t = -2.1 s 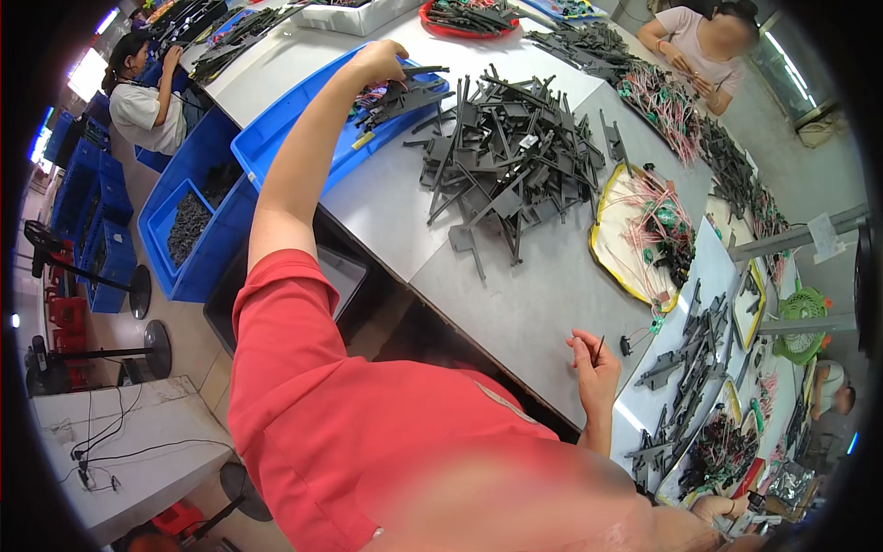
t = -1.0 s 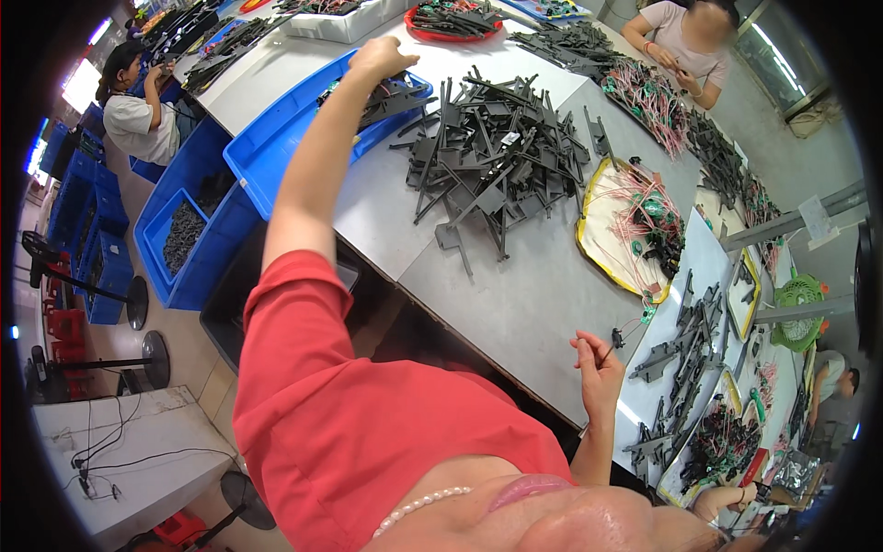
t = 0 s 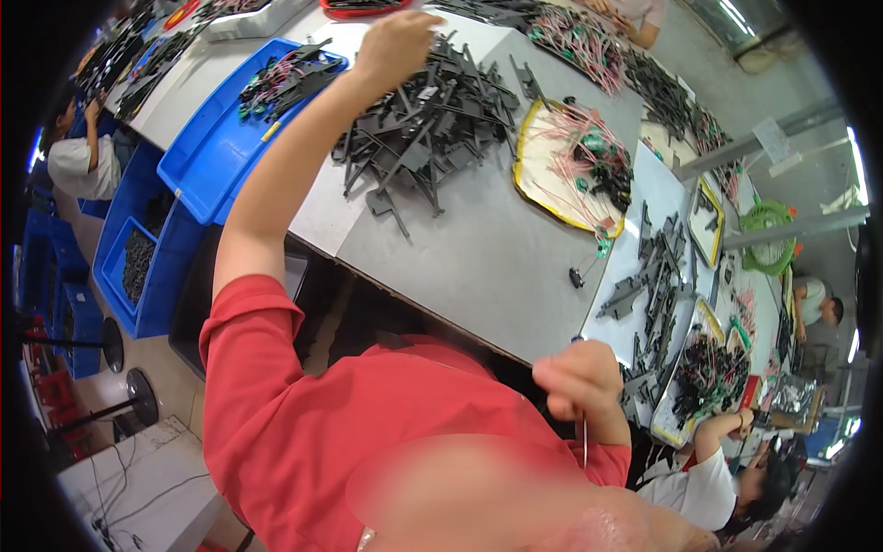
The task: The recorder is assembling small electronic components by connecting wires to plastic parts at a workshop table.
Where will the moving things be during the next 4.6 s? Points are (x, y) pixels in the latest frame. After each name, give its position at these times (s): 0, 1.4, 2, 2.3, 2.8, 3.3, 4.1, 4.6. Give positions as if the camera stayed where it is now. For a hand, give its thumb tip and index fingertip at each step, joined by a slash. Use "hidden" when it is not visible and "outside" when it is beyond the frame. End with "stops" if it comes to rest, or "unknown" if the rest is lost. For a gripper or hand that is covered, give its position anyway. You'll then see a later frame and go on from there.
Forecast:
small blue-handled screwdriver: (582, 421) (605, 209) (562, 179) (597, 187) (619, 199) (617, 196) (604, 188) (641, 241)
black plastic housing half with long rail: hidden (527, 223) (541, 251) (490, 162) (474, 122) (561, 138) (561, 141) (562, 193)
pink wire harness with green speaker: (595, 257) (540, 260) (547, 261) (520, 249) (541, 176) (517, 190) (525, 197) (523, 169)
left hand: (432, 30)/(439, 20) (529, 225)/(532, 227) (540, 258)/(549, 258) (503, 177)/(509, 162) (485, 133)/(481, 119) (582, 157)/(580, 155) (584, 164)/(580, 152) (579, 172)/(590, 187)
right hand: (543, 380)/(539, 371) (581, 205)/(575, 208) (546, 192)/(552, 192) (574, 178)/(572, 182) (593, 185)/(591, 187) (594, 184)/(589, 186) (594, 180)/(594, 182) (599, 211)/(607, 184)

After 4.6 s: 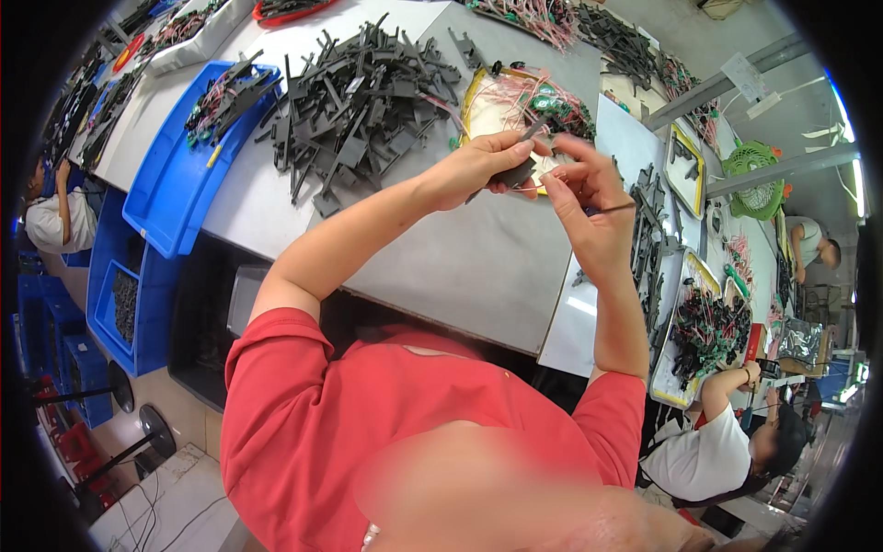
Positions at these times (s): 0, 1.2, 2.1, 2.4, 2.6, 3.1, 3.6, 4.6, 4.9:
small blue-handled screwdriver: (604, 210) (599, 195) (588, 232) (585, 242) (582, 246) (542, 240) (535, 250) (563, 207) (546, 227)
black plastic housing half with long rail: (513, 166) (487, 216) (467, 250) (485, 237) (489, 238) (484, 227) (478, 224) (489, 213) (485, 212)
pink wire harness with green speaker: (465, 146) (457, 262) (455, 269) (453, 271) (457, 276) (460, 275) (461, 270) (454, 272) (451, 276)
left hand: (528, 140)/(546, 154) (528, 178)/(550, 197) (523, 232)/(527, 244) (518, 239)/(521, 245) (518, 243)/(521, 245) (509, 231)/(516, 223) (504, 225)/(512, 218) (511, 225)/(513, 219) (500, 220)/(505, 215)
right hand: (552, 181)/(557, 150) (558, 176)/(550, 161) (545, 234)/(530, 218) (531, 236)/(528, 221) (533, 233)/(526, 226) (543, 222)/(533, 196) (534, 250)/(520, 209) (549, 187)/(535, 190) (525, 214)/(510, 205)

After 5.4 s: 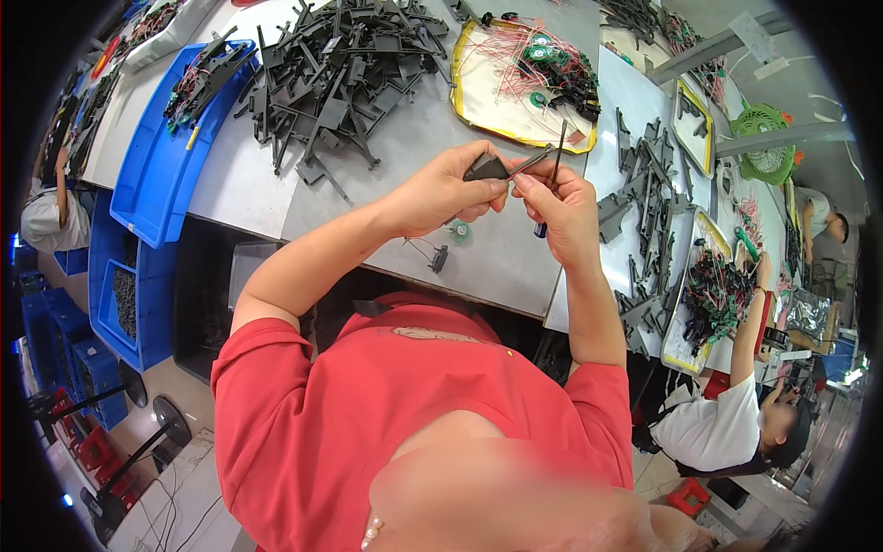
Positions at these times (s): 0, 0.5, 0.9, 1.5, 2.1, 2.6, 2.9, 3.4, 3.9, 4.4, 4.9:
small blue-handled screwdriver: (552, 182) (546, 178) (536, 181) (528, 232) (535, 203) (489, 161) (549, 205) (569, 202) (596, 199) (596, 195) (588, 206)
black plastic housing half with long rail: (490, 170) (483, 166) (480, 164) (477, 162) (477, 158) (378, 196) (323, 107) (500, 165) (488, 204) (484, 209) (493, 212)
pink wire harness with green speaker: (447, 237) (444, 237) (443, 236) (443, 235) (436, 223) (434, 214) (412, 181) (475, 207) (470, 244) (463, 251) (468, 257)
left hand: (508, 185)/(509, 176) (500, 181)/(503, 172) (494, 178)/(492, 168) (491, 175)/(500, 163) (454, 132)/(474, 139) (395, 185)/(417, 172) (320, 125)/(331, 102) (528, 148)/(545, 138) (522, 187)/(533, 188) (524, 190)/(525, 196) (528, 198)/(523, 208)
right hand: (522, 178)/(513, 166) (518, 173)/(510, 162) (511, 171)/(505, 157) (525, 206)/(501, 176) (522, 187)/(503, 153) (466, 180)/(461, 159) (534, 210)/(532, 201) (543, 179)/(531, 165) (547, 187)/(548, 174) (542, 192)/(543, 171) (546, 186)/(540, 191)

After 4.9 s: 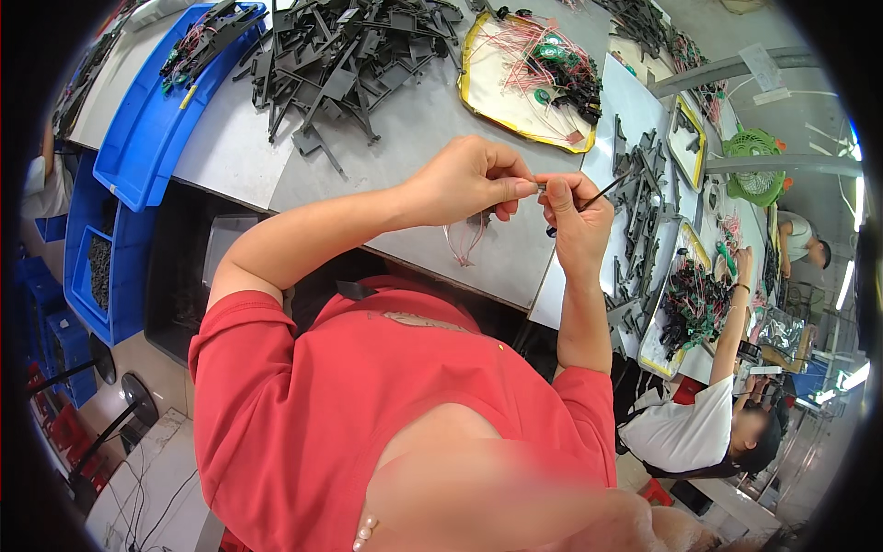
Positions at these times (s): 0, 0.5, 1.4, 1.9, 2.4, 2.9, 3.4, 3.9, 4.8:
small blue-handled screwdriver: (588, 203) (576, 215) (552, 217) (550, 210) (538, 200) (581, 180) (559, 196) stops
black plastic housing half with long rail: (494, 199) (487, 203) (488, 178) (492, 174) (484, 167) (515, 192) (522, 202) (518, 207) (513, 198)
pink wire harness with green speaker: (465, 241) (461, 240) (464, 242) (467, 239) (466, 238) (485, 230) (470, 247) (480, 247) (472, 241)
left hand: (532, 188)/(525, 198) (528, 189)/(525, 199) (519, 181)/(522, 181) (525, 178)/(531, 175) (514, 169)/(519, 167) (512, 196)/(521, 199) (512, 213)/(532, 209) (514, 208)/(527, 202) (502, 206)/(527, 194)
right hand: (551, 178)/(541, 183) (541, 191)/(540, 177) (569, 182)/(545, 159) (547, 211)/(544, 169) (533, 200)/(530, 160) (564, 164)/(557, 160) (531, 181)/(531, 174) (525, 179)/(528, 178) (529, 191)/(525, 169)

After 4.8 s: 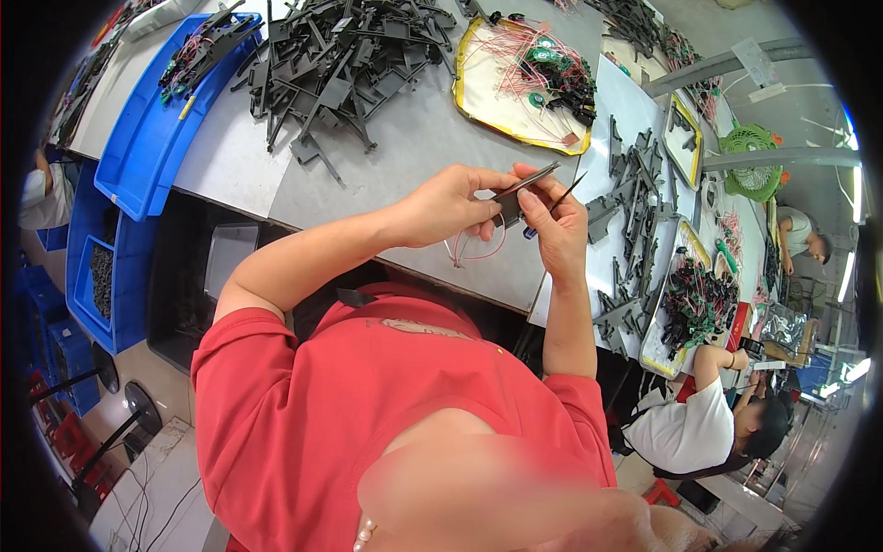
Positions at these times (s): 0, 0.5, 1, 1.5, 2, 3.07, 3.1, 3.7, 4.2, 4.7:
small blue-handled screwdriver: (555, 204) (556, 206) (554, 205) (556, 203) hidden (607, 214) (610, 214) hidden hidden (549, 200)
black plastic housing half with long rail: (509, 201) (511, 201) (510, 201) (511, 199) (514, 176) (545, 151) (549, 151) (517, 179) (503, 168) (506, 170)
pink wire harness with green speaker: (469, 246) (469, 246) (468, 247) (468, 249) (463, 220) (524, 211) (525, 212) (501, 228) stops
black plastic housing cover: hidden hidden hidden hidden hidden hidden hidden hidden (634, 184) (530, 207)
left hand: (498, 209)/(522, 198) (497, 211)/(525, 197) (495, 210)/(524, 193) (498, 212)/(525, 189) (501, 170)/(518, 151) (554, 173)/(558, 167) (557, 179)/(558, 175) (521, 189)/(528, 192) (513, 195)/(524, 174) (524, 200)/(524, 172)
right hand: (524, 194)/(520, 173) (524, 196)/(521, 174) (521, 196)/(518, 173) (523, 192)/(520, 168) (549, 194)/(550, 179) (593, 188)/(568, 194) (591, 190)/(565, 196) (629, 189)/(622, 171) (641, 195)/(635, 180) (517, 223)/(549, 209)

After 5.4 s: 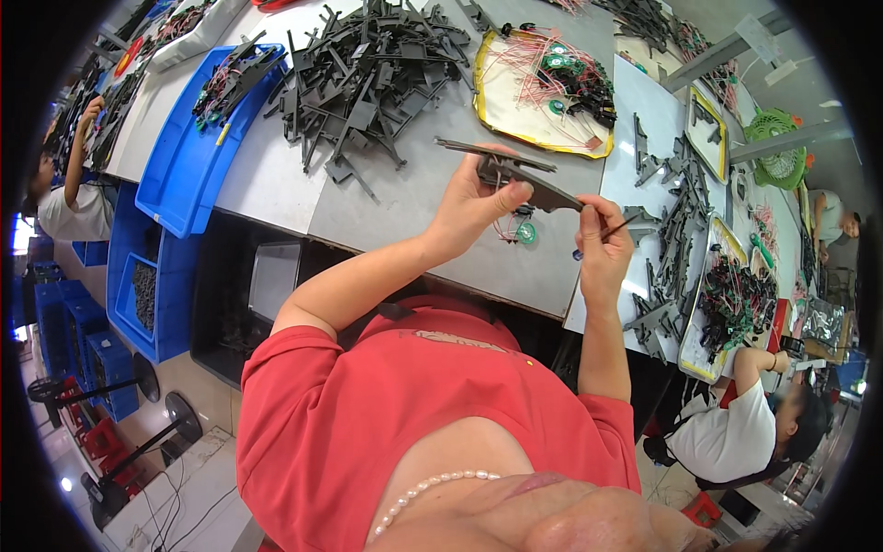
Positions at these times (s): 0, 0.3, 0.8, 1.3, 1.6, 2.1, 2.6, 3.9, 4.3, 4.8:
small blue-handled screwdriver: (606, 235) (601, 242) (605, 247) (604, 248) (604, 249) (604, 239) hidden (561, 207) hidden hidden
black plastic housing half with long rail: (494, 159) (506, 188) (504, 191) (505, 198) (499, 202) (503, 204) (506, 209) (534, 175) (522, 195) (542, 177)
pink wire harness with green speaker: (516, 226) (523, 237) (521, 238) (524, 236) (526, 235) (530, 239) hidden (469, 229) (457, 243) (521, 185)
black plastic housing cover: (537, 192) (518, 211) (514, 212) (508, 210) (499, 214) (501, 215) (512, 219) (538, 180) (525, 200) (552, 179)
left hand: (521, 183)/(510, 153) (526, 215)/(522, 186) (509, 220)/(520, 189) (508, 221)/(525, 198) (498, 221)/(516, 200) (503, 224)/(520, 208) (532, 242)/(544, 235) (510, 194)/(512, 205) (527, 153)/(538, 145) (549, 195)/(533, 153)
right hand: (584, 210)/(579, 202) (571, 219)/(578, 210) (578, 223)/(583, 215) (567, 223)/(589, 217) (560, 227)/(584, 206) (557, 241)/(562, 217) (501, 225)/(510, 202) (544, 190)/(530, 198) (542, 235)/(532, 213) (553, 218)/(556, 189)

